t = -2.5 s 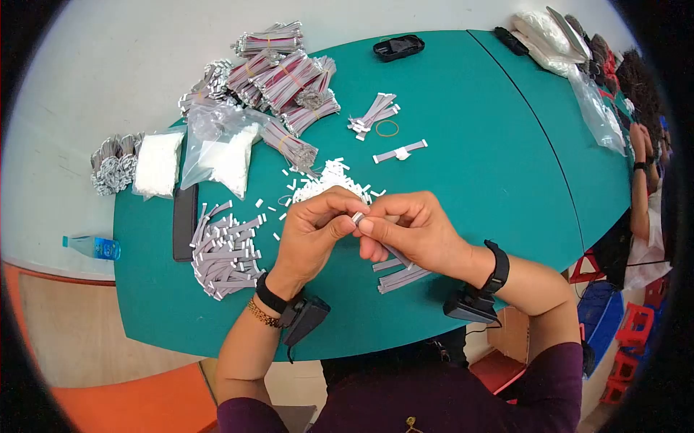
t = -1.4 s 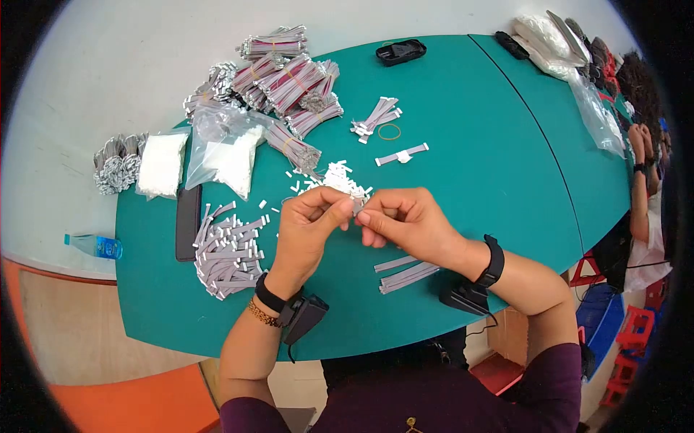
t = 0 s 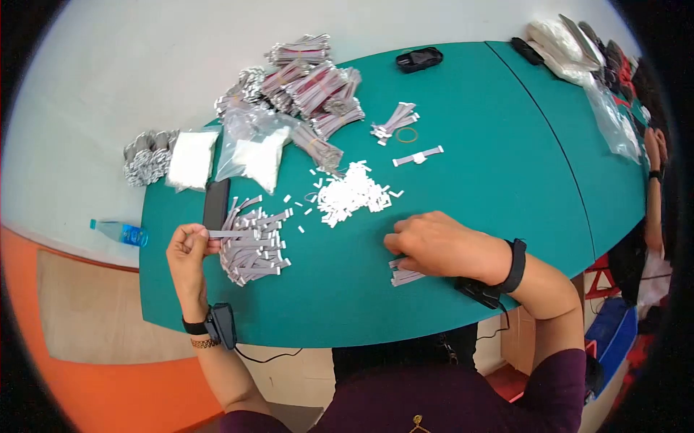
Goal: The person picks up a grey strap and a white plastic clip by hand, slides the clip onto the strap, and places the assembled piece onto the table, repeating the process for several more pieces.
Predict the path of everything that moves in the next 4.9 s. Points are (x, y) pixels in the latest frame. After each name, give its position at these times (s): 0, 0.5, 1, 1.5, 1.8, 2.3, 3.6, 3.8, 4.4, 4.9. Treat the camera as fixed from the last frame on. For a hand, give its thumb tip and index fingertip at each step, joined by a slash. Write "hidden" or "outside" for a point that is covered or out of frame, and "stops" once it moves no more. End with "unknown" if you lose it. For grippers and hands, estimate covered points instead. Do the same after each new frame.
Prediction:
grey strap: hidden (410, 258) (400, 197) (389, 191) (389, 199) (385, 208) (387, 216) stops
white plastic clip: hidden hidden hidden hidden (361, 185) (359, 197) hidden hidden hidden (365, 203)
left hand: (203, 230)/(205, 230) (243, 228)/(240, 222) (339, 200)/(340, 190) (340, 189)/(338, 186) (358, 184)/(361, 181) (362, 199)/(364, 193) (368, 203)/(370, 199) (369, 202)/(370, 200) (368, 204)/(368, 200) (369, 209)/(370, 199)
right hand: (406, 264)/(403, 251) (407, 257)/(410, 252) (392, 195)/(396, 199) (387, 182)/(375, 180) (382, 187)/(376, 191) (377, 197)/(373, 204) (377, 207)/(375, 217) (376, 208)/(376, 218) (374, 209)/(373, 216) (377, 204)/(377, 212)

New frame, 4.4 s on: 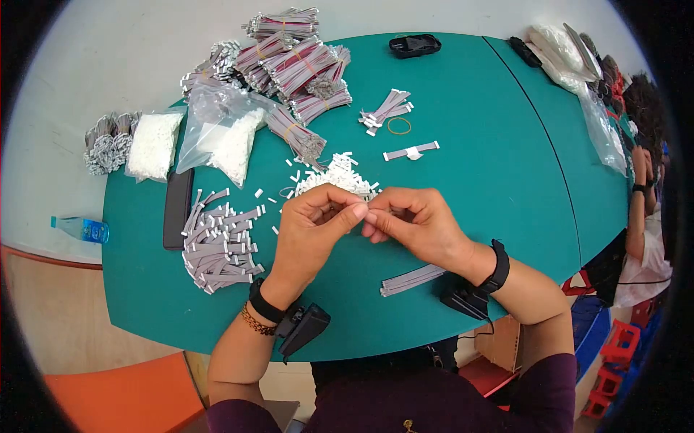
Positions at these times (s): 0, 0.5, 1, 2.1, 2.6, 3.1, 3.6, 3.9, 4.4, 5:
grey strap: (383, 223) (388, 224) (388, 224) (393, 220) (391, 227) (390, 234) stops
left hand: (364, 210)/(363, 205) (363, 215)/(364, 202) (350, 197)/(360, 196) (348, 199)/(353, 189) (344, 203)/(350, 195) (348, 204)/(356, 199) (352, 210)/(362, 202) stops
right hand: (369, 215)/(366, 222) (374, 209)/(373, 219) (377, 208)/(374, 221) (380, 203)/(377, 213) (377, 211)/(375, 223) (373, 222)/(373, 231) stops

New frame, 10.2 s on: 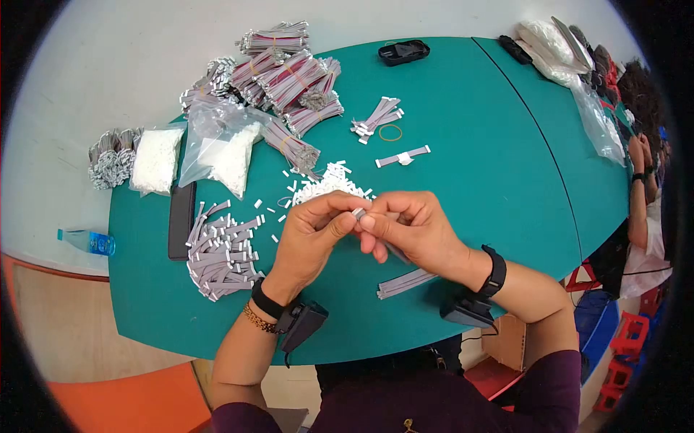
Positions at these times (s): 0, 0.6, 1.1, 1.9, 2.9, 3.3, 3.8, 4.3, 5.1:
grey strap: (384, 238) (378, 188) (371, 219) (374, 230) (386, 219) (386, 221) (387, 221) (384, 228) (382, 236)
white plastic clip: (358, 212) (410, 173) (385, 249) (391, 253) (407, 244) (406, 244) (407, 244) (408, 251) (408, 256)
white plastic clip: hidden hidden hidden hidden hidden hidden (337, 198) (346, 208) (348, 212)
left hand: (354, 218)/(363, 204) (348, 214)/(342, 211) (362, 218)/(361, 209) (353, 213)/(356, 213) (331, 213)/(329, 202) (337, 211)/(337, 201) (338, 205)/(332, 200) (345, 215)/(348, 200) (342, 208)/(347, 204)
right hand: (365, 221)/(365, 236) (380, 187)/(376, 190) (369, 210)/(369, 216) (361, 220)/(359, 231) (373, 198)/(368, 210) (370, 202)/(368, 214) (371, 202)/(368, 213) (367, 215)/(366, 227) (364, 226)/(363, 236)

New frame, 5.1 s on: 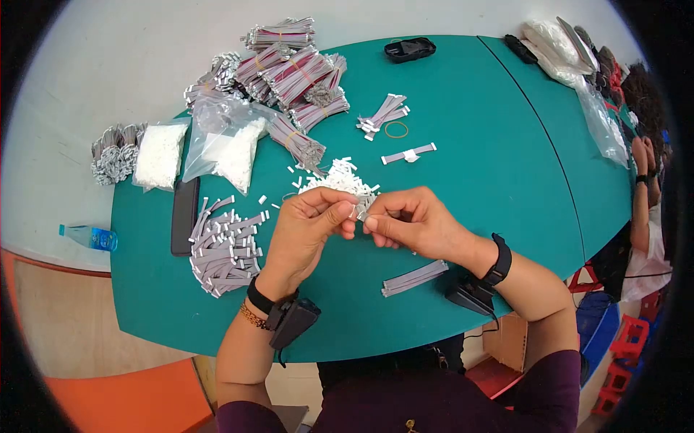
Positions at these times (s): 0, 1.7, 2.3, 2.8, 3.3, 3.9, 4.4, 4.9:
white plastic clip: (355, 209) (360, 214) (360, 213) (360, 213) (359, 213) (360, 215) (361, 218) (366, 219)
left hand: (348, 204)/(353, 200) (353, 209)/(363, 205) (352, 208)/(362, 205) (352, 208)/(363, 205) (351, 209)/(363, 205) (353, 211)/(363, 206) (354, 213)/(364, 209) (361, 217)/(366, 209)

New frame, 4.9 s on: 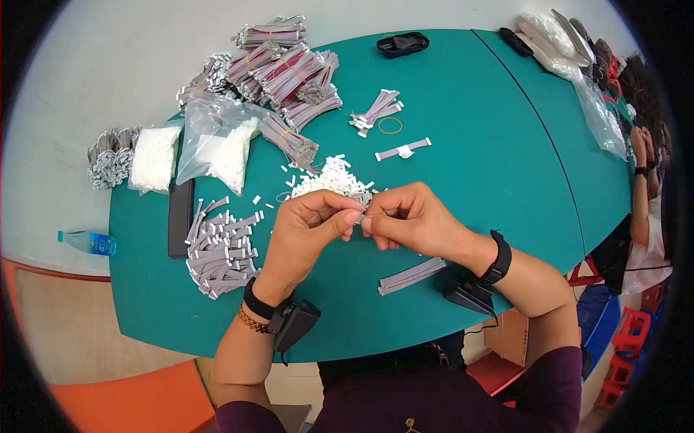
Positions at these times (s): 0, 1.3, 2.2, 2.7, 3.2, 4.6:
grey strap: (384, 231) (384, 231) (385, 244) (383, 237) (376, 221) (376, 209)
right hand: (370, 223)/(373, 238) (363, 219)/(368, 235) (363, 222)/(361, 239) (362, 215)/(360, 233) (360, 214)/(358, 228) (363, 207)/(366, 207)

